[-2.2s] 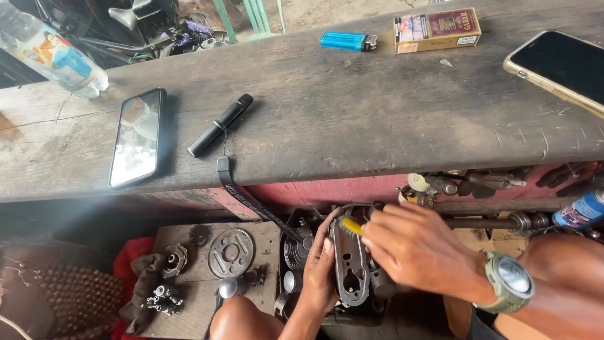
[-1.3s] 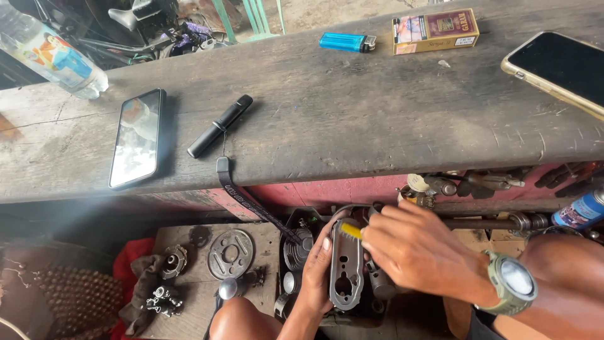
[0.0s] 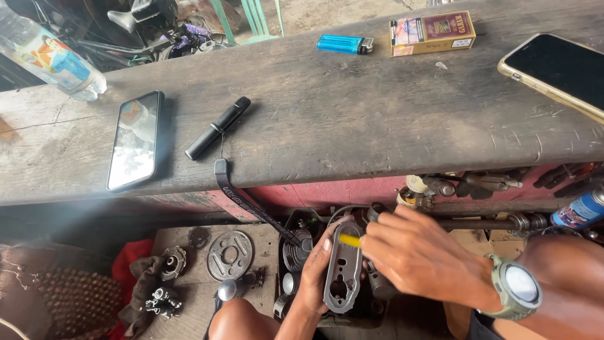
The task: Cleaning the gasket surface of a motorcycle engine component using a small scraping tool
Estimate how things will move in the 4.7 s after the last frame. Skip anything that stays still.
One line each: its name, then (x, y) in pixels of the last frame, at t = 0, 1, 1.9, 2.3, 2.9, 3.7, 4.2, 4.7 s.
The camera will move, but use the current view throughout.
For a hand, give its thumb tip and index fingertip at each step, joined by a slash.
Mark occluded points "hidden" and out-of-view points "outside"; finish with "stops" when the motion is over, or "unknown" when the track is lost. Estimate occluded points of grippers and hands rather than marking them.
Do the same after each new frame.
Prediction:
oval grey metal engine part: (343, 268) (343, 269) (349, 272) (350, 274) (349, 279) (367, 314) outside (351, 330)
yellow-handled wire brush: (377, 246) (380, 243) (400, 218) (389, 233) (389, 227) (430, 264) (458, 328) (417, 285)
left hand: (329, 241)/(351, 218) (330, 240)/(353, 220) (339, 242)/(362, 227) (342, 244)/(366, 232) (336, 244)/(370, 234) (365, 273)/(392, 245) (362, 310)/(395, 267) (348, 284)/(375, 294)
right hand: (361, 252)/(372, 253) (370, 247)/(376, 249) (377, 239)/(374, 242) (366, 256)/(366, 259) (365, 255)/(371, 259) (398, 289)/(402, 293) outside (379, 330)/(383, 329)

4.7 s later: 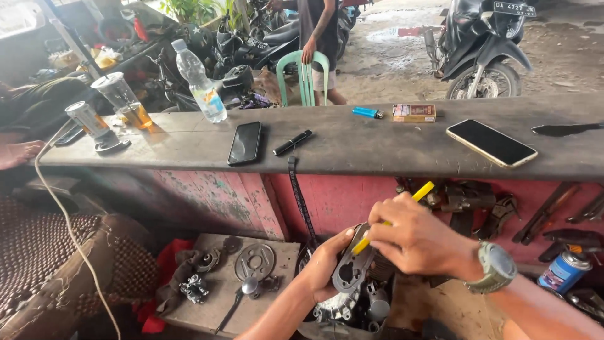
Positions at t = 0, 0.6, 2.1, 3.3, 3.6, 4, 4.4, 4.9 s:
oval grey metal engine part: (354, 260) (352, 280) (366, 301) (360, 302) stops
yellow-handled wire brush: (392, 219) (384, 240) (390, 258) (380, 263) (383, 261) (377, 266) (383, 257) (379, 265)
left hand: (355, 230)/(370, 240) (350, 250)/(367, 261) (365, 270)/(376, 273) (359, 273)/(370, 273) stops
right hand: (370, 243)/(372, 244) (365, 260)/(366, 261) (374, 281)/(376, 282) (369, 279)/(369, 280) (372, 280)/(370, 279) (370, 283)/(367, 285) (371, 279)/(371, 280) (370, 283)/(367, 284)

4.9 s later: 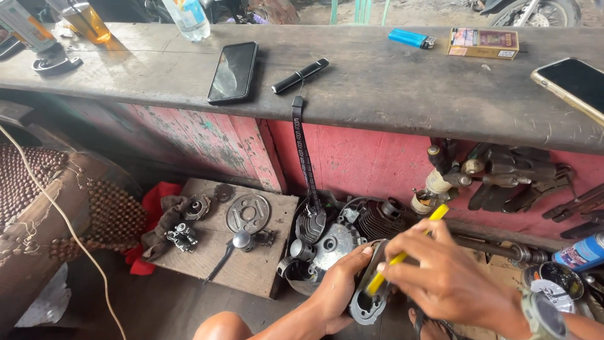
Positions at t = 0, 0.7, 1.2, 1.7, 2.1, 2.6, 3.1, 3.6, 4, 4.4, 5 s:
oval grey metal engine part: (372, 284) (373, 287) (373, 285) (375, 286) (373, 286) (372, 285) (371, 277) (372, 272) (374, 271) (373, 270) (370, 267)
yellow-handled wire brush: (406, 250) (407, 249) (411, 244) (411, 240) (414, 237) (400, 258) (419, 230) (413, 240) (425, 225) (427, 228) (428, 232)
left hand: (374, 251)/(388, 250) (375, 252)/(390, 253) (374, 250)/(388, 249) (375, 252)/(386, 255) (373, 250)/(388, 251) (370, 249)/(386, 244) (366, 248)/(387, 237) (367, 245)/(379, 235) (367, 245)/(382, 233) (366, 242)/(382, 232) (362, 238)/(379, 228)
right hand: (390, 272)/(387, 272) (393, 271)/(388, 273) (393, 268)/(389, 270) (393, 268)/(389, 270) (394, 265)/(389, 265) (388, 276)/(382, 280) (396, 254)/(394, 256) (394, 260)/(393, 262) (399, 253)/(400, 251) (399, 249)/(401, 249) (399, 246)/(399, 244)

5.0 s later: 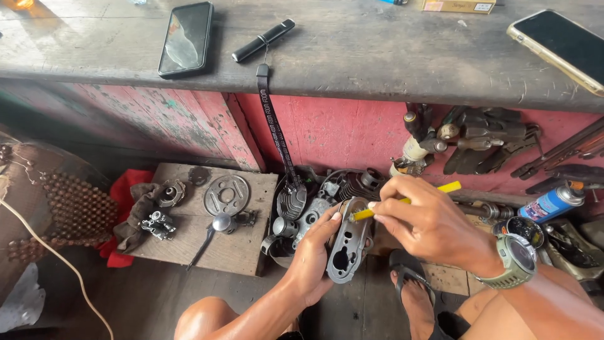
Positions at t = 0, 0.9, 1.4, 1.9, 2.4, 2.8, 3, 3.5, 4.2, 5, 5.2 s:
yellow-handled wire brush: (405, 201) (403, 207) (393, 229) (405, 208) (395, 230) (400, 223) (394, 232) (407, 209) (405, 214) (405, 213) (391, 226)
left hand: (340, 213)/(357, 201) (336, 212)/(352, 200) (336, 212)/(350, 198) (337, 213)/(352, 200) (336, 214)/(350, 201) (335, 213)/(348, 202) (337, 215)/(350, 201) (338, 214)/(354, 203) (337, 213)/(351, 202) (338, 213)/(351, 202) (354, 227)/(347, 201)
right hand: (377, 218)/(376, 216) (372, 223)/(372, 220) (366, 239)/(368, 239) (373, 220)/(373, 219) (367, 239)/(370, 240) (367, 237)/(371, 236) (367, 243)/(369, 242) (375, 223)/(376, 220) (372, 223)/(373, 222) (373, 226)/(371, 220) (373, 229)/(371, 223)

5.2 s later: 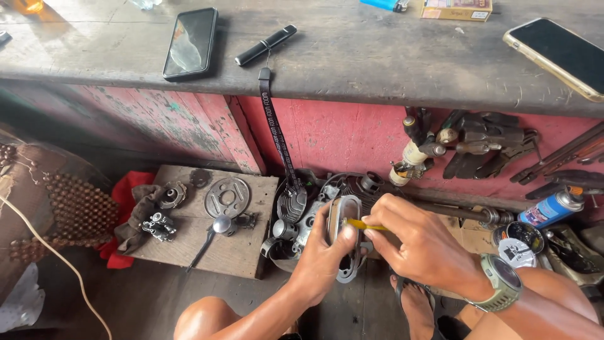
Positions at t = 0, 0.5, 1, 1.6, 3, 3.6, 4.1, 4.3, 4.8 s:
oval grey metal engine part: (345, 236) (356, 242) (350, 231) (350, 229) (351, 233) (341, 228) (332, 224) (334, 230) (340, 226)
yellow-handled wire brush: (389, 229) (381, 244) (371, 233) (372, 231) (371, 233) (363, 236) (354, 226) (354, 230) (367, 222)
left hand: (353, 230)/(346, 204) (385, 256)/(364, 207) (377, 241)/(350, 198) (377, 236)/(348, 193) (377, 239)/(353, 199) (368, 240)/(345, 204) (355, 231)/(336, 199) (360, 232)/(338, 201) (367, 232)/(343, 198)
right hand: (372, 232)/(370, 226) (375, 228)/(375, 223) (540, 102)/(587, 54) (569, 83)/outside (557, 137)/(584, 85) (418, 312)/(335, 320) (358, 253)/(382, 250) (352, 226)/(369, 217) (367, 217)/(372, 227)

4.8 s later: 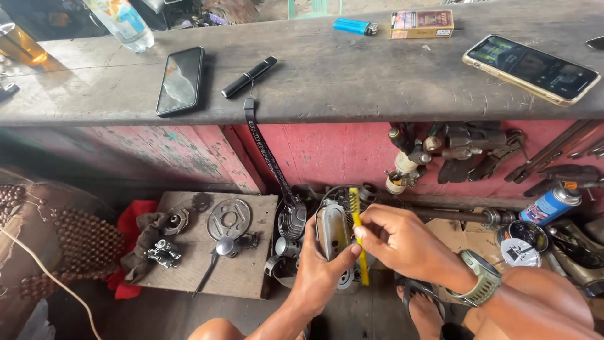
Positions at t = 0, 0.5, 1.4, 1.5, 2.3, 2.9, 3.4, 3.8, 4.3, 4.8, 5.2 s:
oval grey metal engine part: (334, 241) (330, 241) (327, 237) (329, 241) (328, 238) (337, 252) (344, 251) (344, 254) stops
yellow-handled wire brush: (359, 235) (374, 227) (395, 212) (391, 222) (388, 213) (405, 227) (385, 243) (393, 228) (390, 237) (404, 220) (402, 224)
left hand: (359, 245)/(335, 212) (310, 220)/(341, 225) (316, 218)/(336, 211) (319, 220)/(334, 208) (322, 219)/(329, 206) (331, 231)/(338, 218) (332, 229)/(342, 220) (333, 230)/(345, 225) stops
right hand: (358, 230)/(364, 239) (366, 236)/(359, 229) (377, 222)/(374, 217) (376, 231)/(372, 225) (368, 230)/(367, 228) (378, 246)/(383, 246) (370, 254)/(372, 254) (375, 248)/(379, 248) (374, 252)/(378, 252) (382, 242)/(387, 239) (381, 244)/(387, 242)

